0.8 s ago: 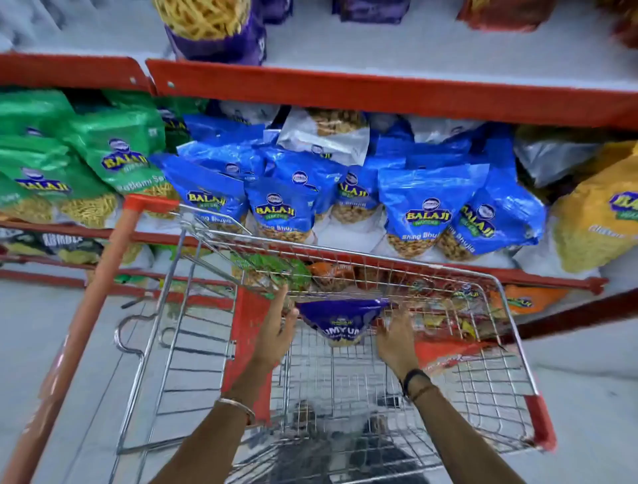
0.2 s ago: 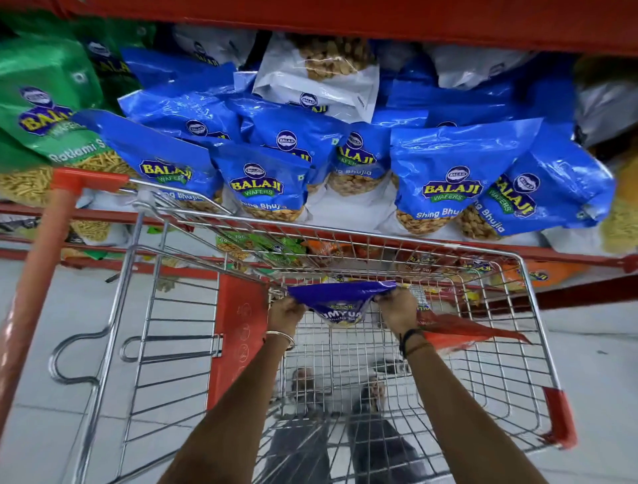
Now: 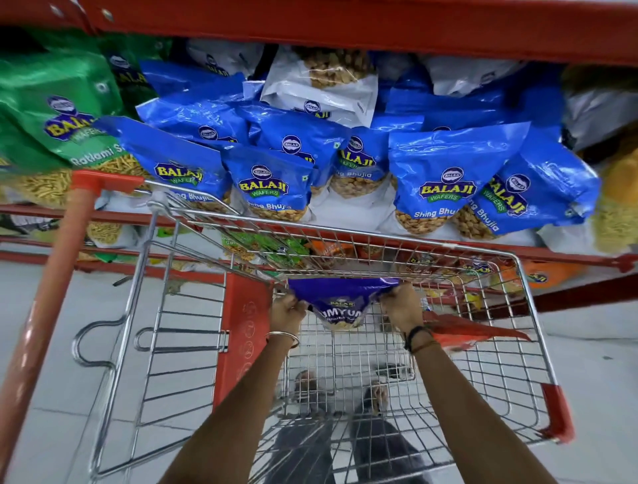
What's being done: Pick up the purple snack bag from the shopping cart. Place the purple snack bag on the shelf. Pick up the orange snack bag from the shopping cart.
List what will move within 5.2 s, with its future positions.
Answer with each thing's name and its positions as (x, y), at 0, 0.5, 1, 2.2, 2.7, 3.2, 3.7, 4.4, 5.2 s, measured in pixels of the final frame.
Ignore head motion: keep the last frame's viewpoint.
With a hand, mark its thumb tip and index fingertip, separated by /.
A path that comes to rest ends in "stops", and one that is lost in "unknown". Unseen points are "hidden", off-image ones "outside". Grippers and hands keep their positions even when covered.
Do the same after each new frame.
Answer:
purple Numyums snack bag: (342, 301) (359, 267) outside outside outside outside outside stops
orange Numyums snack bag: (467, 331) (467, 331) (467, 331) (467, 331) (467, 331) (467, 331) (467, 331) (445, 335) (626, 219)
left hand: (304, 308)/(305, 300) (290, 250)/(290, 256) outside outside outside outside (383, 167)/(381, 136) (408, 348)/(410, 340) (480, 179)/(501, 163)
right hand: (386, 298)/(381, 301) (429, 245)/(443, 267) unknown

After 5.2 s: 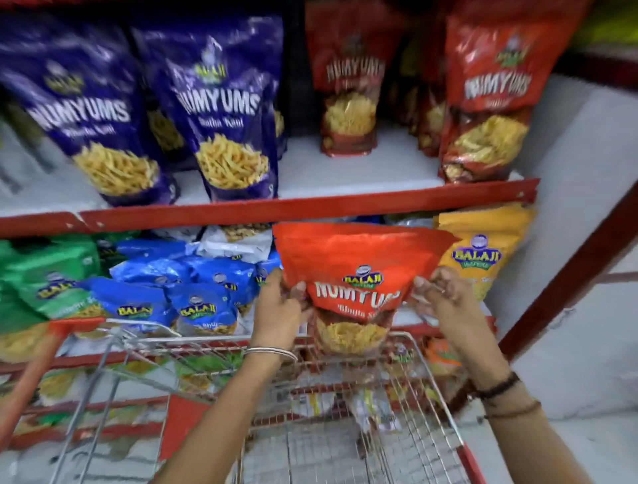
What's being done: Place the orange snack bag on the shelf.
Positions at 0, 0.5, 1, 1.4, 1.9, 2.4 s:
orange Numyums snack bag: (358, 289) (368, 67) (362, 91) (359, 92) (367, 105) (368, 102)
left hand: (299, 282)/(301, 272) (303, 81)/(296, 83) (313, 91)/(310, 96) (322, 117)/(320, 112) (313, 130)/(325, 125) (323, 139)/(322, 125)
right hand: (414, 278)/(428, 291) (437, 51)/(449, 54) (404, 78)/(408, 81) (402, 95)/(384, 118) (423, 124)/(394, 142) (418, 153)/(405, 160)

